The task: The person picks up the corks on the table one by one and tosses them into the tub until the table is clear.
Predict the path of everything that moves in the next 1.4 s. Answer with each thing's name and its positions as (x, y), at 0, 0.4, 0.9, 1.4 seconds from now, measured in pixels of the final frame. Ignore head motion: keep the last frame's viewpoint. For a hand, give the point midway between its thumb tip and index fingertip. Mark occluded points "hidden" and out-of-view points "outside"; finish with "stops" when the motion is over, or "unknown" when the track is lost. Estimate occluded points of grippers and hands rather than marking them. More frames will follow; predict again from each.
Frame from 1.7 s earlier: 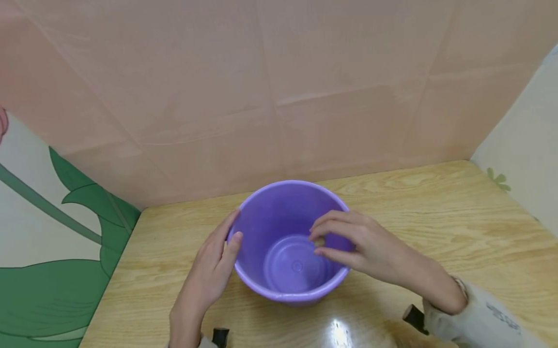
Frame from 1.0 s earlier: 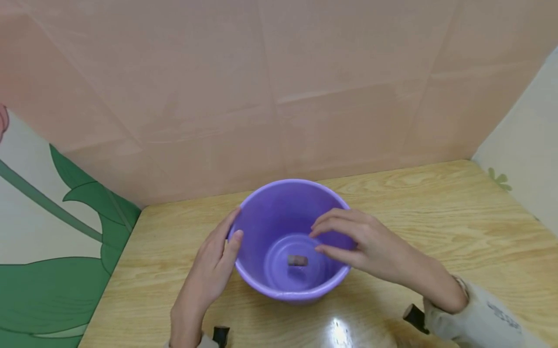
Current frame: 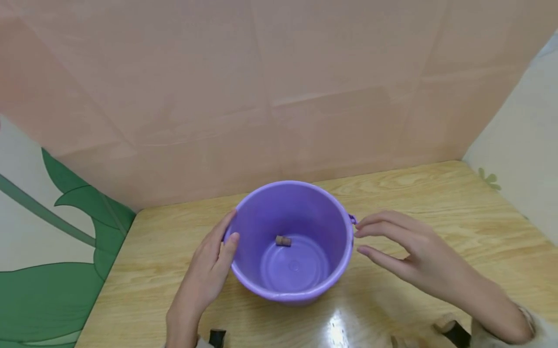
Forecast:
right hand: (369, 245) (391, 252) (429, 259) (438, 275)

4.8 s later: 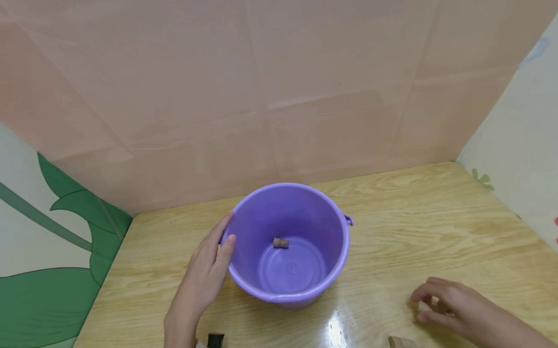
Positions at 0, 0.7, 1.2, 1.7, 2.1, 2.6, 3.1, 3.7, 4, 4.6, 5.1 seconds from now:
thick tan cork: (427, 306) (411, 302) (401, 282) (391, 271) (384, 264) (366, 257) (344, 256) (338, 256) (330, 256) (311, 255) (307, 257)
right hand: (428, 311) (409, 302) (401, 287) (391, 276) (387, 270) (369, 261) (349, 262) (343, 261) (331, 262) (313, 263) (309, 264)

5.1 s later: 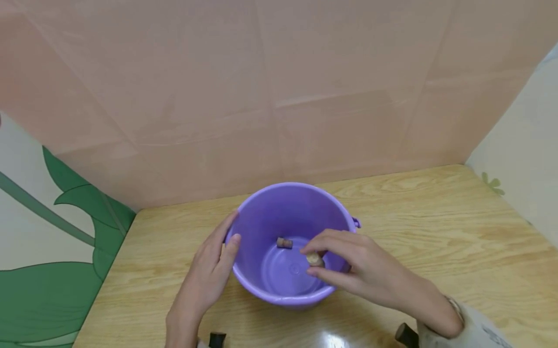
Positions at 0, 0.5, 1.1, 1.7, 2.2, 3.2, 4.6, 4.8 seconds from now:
thick tan cork: (315, 259) (315, 260) (314, 260) (285, 252) stops
right hand: (315, 267) (316, 267) (316, 266) (321, 263) (362, 264) (386, 295) (390, 331) (393, 337)

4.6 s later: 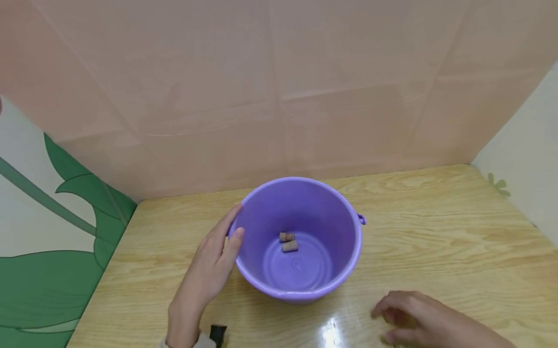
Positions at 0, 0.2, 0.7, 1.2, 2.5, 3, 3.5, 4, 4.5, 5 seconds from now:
long light tan cork: hidden hidden hidden hidden (392, 314) (390, 288) (386, 282) (379, 267) (367, 261) (353, 257)
right hand: (390, 330) (394, 336) (398, 339) (400, 347) (395, 320) (387, 296) (386, 288) (380, 274) (370, 268) (355, 263)

